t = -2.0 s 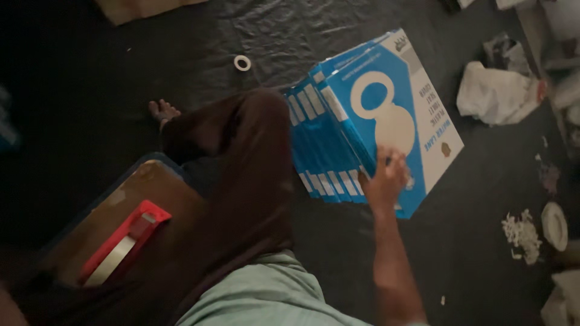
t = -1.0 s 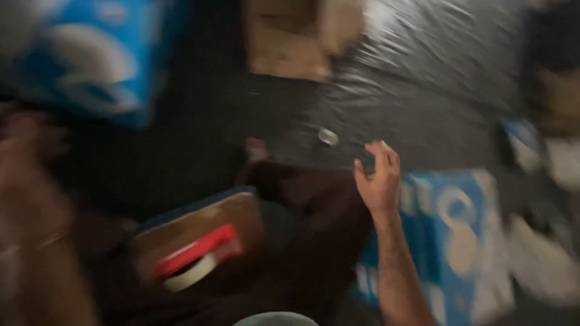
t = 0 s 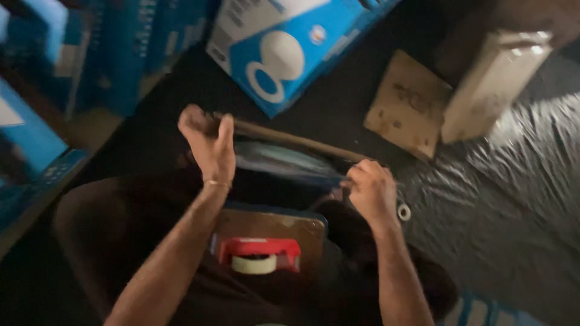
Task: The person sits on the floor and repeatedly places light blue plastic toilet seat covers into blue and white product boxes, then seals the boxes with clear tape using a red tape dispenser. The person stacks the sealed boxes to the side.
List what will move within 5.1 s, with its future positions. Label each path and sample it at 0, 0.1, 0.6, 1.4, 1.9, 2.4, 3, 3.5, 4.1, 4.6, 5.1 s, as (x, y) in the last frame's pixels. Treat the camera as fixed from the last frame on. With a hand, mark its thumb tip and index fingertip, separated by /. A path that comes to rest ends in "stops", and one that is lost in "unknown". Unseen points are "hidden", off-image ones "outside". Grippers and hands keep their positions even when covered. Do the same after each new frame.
blue and white product box: (292, 163) (307, 180) (328, 180) (327, 167) (304, 189) (278, 185) (286, 185) (298, 179) (297, 179) (314, 185) (325, 167)
light blue toilet seat cover in clear bag: (288, 159) (301, 170) (312, 156) (303, 165) (297, 172) (294, 181) (294, 189) (286, 174) (276, 166) (312, 169) hidden
left hand: (226, 118)/(192, 109) (241, 144)/(221, 131) (248, 143)/(244, 126) (270, 129)/(257, 105) (247, 160)/(240, 119) (248, 173)/(247, 135) (240, 175)/(245, 136) (240, 163)/(235, 133) (241, 157)/(235, 130) (269, 153)/(260, 132) (267, 130)/(256, 115)
right hand: (342, 180)/(349, 176) (354, 194)/(363, 190) (379, 175)/(380, 169) (374, 154)/(398, 145) (333, 182)/(338, 165) (329, 196)/(303, 171) (323, 209)/(305, 182) (295, 186)/(290, 174) (293, 172)/(282, 158) (344, 190)/(356, 187) (370, 164)/(385, 162)

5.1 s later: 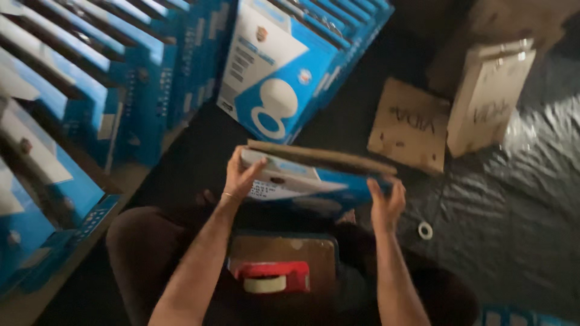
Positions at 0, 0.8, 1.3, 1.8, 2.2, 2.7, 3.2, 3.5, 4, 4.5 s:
blue and white product box: (310, 181) (311, 185) (302, 219) (301, 226) (300, 231) (300, 228) (304, 214) (303, 218) (305, 219) (372, 168)
light blue toilet seat cover in clear bag: hidden hidden (294, 220) (301, 232) (293, 237) (296, 227) (305, 215) (306, 220) hidden hidden
left hand: (266, 160)/(256, 149) (265, 159)/(248, 153) (257, 226)/(262, 204) (256, 240)/(252, 233) (239, 238)/(243, 239) (280, 239)/(273, 241) (290, 225)/(290, 228) (284, 232)/(286, 235) (285, 220)/(289, 217) (241, 176)/(228, 169)
right hand: (368, 181)/(383, 178) (370, 184)/(390, 174) (324, 222)/(313, 207) (326, 248)/(332, 204) (304, 257)/(310, 220) (308, 236)/(307, 215) (300, 225)/(305, 200) (321, 215)/(323, 200) (301, 232)/(303, 222) (454, 186)/(450, 180)

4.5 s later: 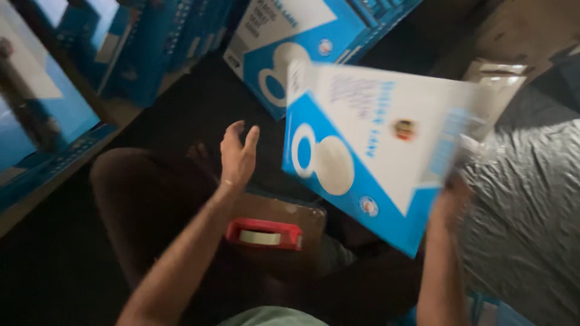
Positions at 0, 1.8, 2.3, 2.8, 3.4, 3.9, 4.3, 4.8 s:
blue and white product box: (372, 149) (263, 115) (252, 115) (253, 142) stops
light blue toilet seat cover in clear bag: hidden outside (389, 314) (387, 297) (390, 312) (392, 316) (390, 318) (391, 311)
left hand: (256, 128)/(240, 120) (228, 69)/(203, 81) (197, 82)/(177, 101) (351, 188)/(355, 192) (360, 221)/(356, 218) (355, 223)/(361, 211) (354, 213)/(353, 209) (363, 252)/(376, 243)
right hand: (444, 177)/(440, 172) outside outside outside outside outside outside outside

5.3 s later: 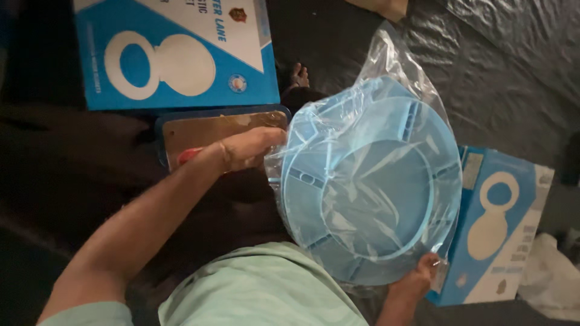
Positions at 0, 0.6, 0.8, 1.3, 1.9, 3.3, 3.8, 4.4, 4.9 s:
light blue toilet seat cover in clear bag: (370, 181) (369, 172) (365, 171) (357, 165) (360, 167) (374, 188) (362, 178) (363, 170) (350, 164)
left hand: (286, 147)/(298, 147) (292, 188)/(312, 149) (313, 193)/(307, 159) (299, 132)/(287, 98) (300, 114)/(301, 81) (317, 113)/(319, 108) (297, 88)/(297, 93) (302, 96)/(302, 85) (307, 62)/(311, 84)
right hand: (431, 256)/(428, 246) (424, 246)/(417, 240) (421, 244)/(415, 235) (405, 241)/(397, 228) (397, 237)/(400, 227) (432, 254)/(444, 243) (425, 248)/(427, 238) (422, 243)/(431, 232) (428, 250)/(415, 234)

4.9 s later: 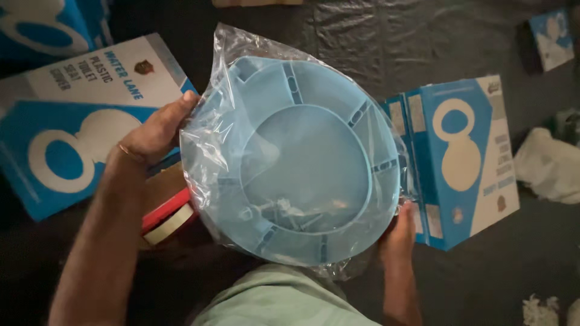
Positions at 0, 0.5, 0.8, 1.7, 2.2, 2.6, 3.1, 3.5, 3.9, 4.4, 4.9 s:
light blue toilet seat cover in clear bag: (295, 161) (298, 163) (287, 166) (300, 162) (304, 161) (286, 162) (288, 161) (290, 161) (307, 162) (327, 153) (346, 132)
left hand: (194, 93)/(219, 106) (221, 86)/(242, 77) (200, 94)/(221, 77) (207, 124)/(218, 121) (211, 137)/(217, 129) (192, 139)/(195, 123) (194, 138)/(204, 127) (195, 135)/(203, 127) (204, 149)/(207, 135) (227, 103)/(236, 97) (226, 115)/(216, 110)
right hand: (408, 204)/(393, 193) (396, 169)/(390, 157) (388, 155)/(391, 142) (435, 132)/(433, 129) (439, 193)/(423, 189) (408, 207)/(404, 196) (430, 181)/(431, 182) (407, 198)/(404, 199) (430, 185)/(411, 182) (438, 175)/(424, 169) (437, 151)/(429, 149)

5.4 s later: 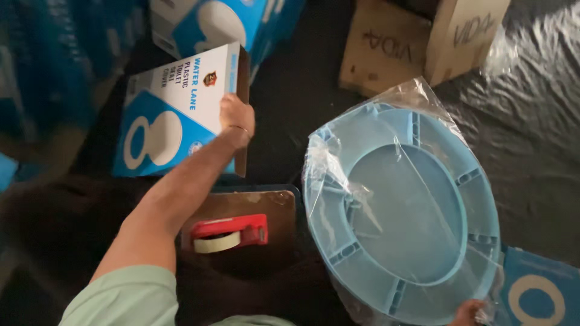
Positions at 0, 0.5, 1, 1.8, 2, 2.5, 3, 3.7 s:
blue and white product box: (186, 113) (229, 108) (276, 144) (289, 123) (273, 132) (258, 143) (258, 130) (255, 134)
light blue toilet seat cover in clear bag: (403, 213) (461, 207) (407, 206) (301, 112) (273, 127) (254, 138) hidden hidden
left hand: (242, 112)/(236, 106) (225, 89)/(225, 87) (302, 127)/(315, 102) (273, 126)/(274, 121) (237, 115)/(255, 114) (184, 108)/(140, 98) (188, 99)/(184, 94) (179, 91)/(187, 94)
right hand: (499, 294)/(491, 286) (570, 297)/(556, 284) (539, 276)/(526, 262) (320, 123)/(337, 110) (342, 125)/(360, 116) (346, 121)/(355, 128) (332, 123)/(330, 132) (358, 111)/(342, 125)

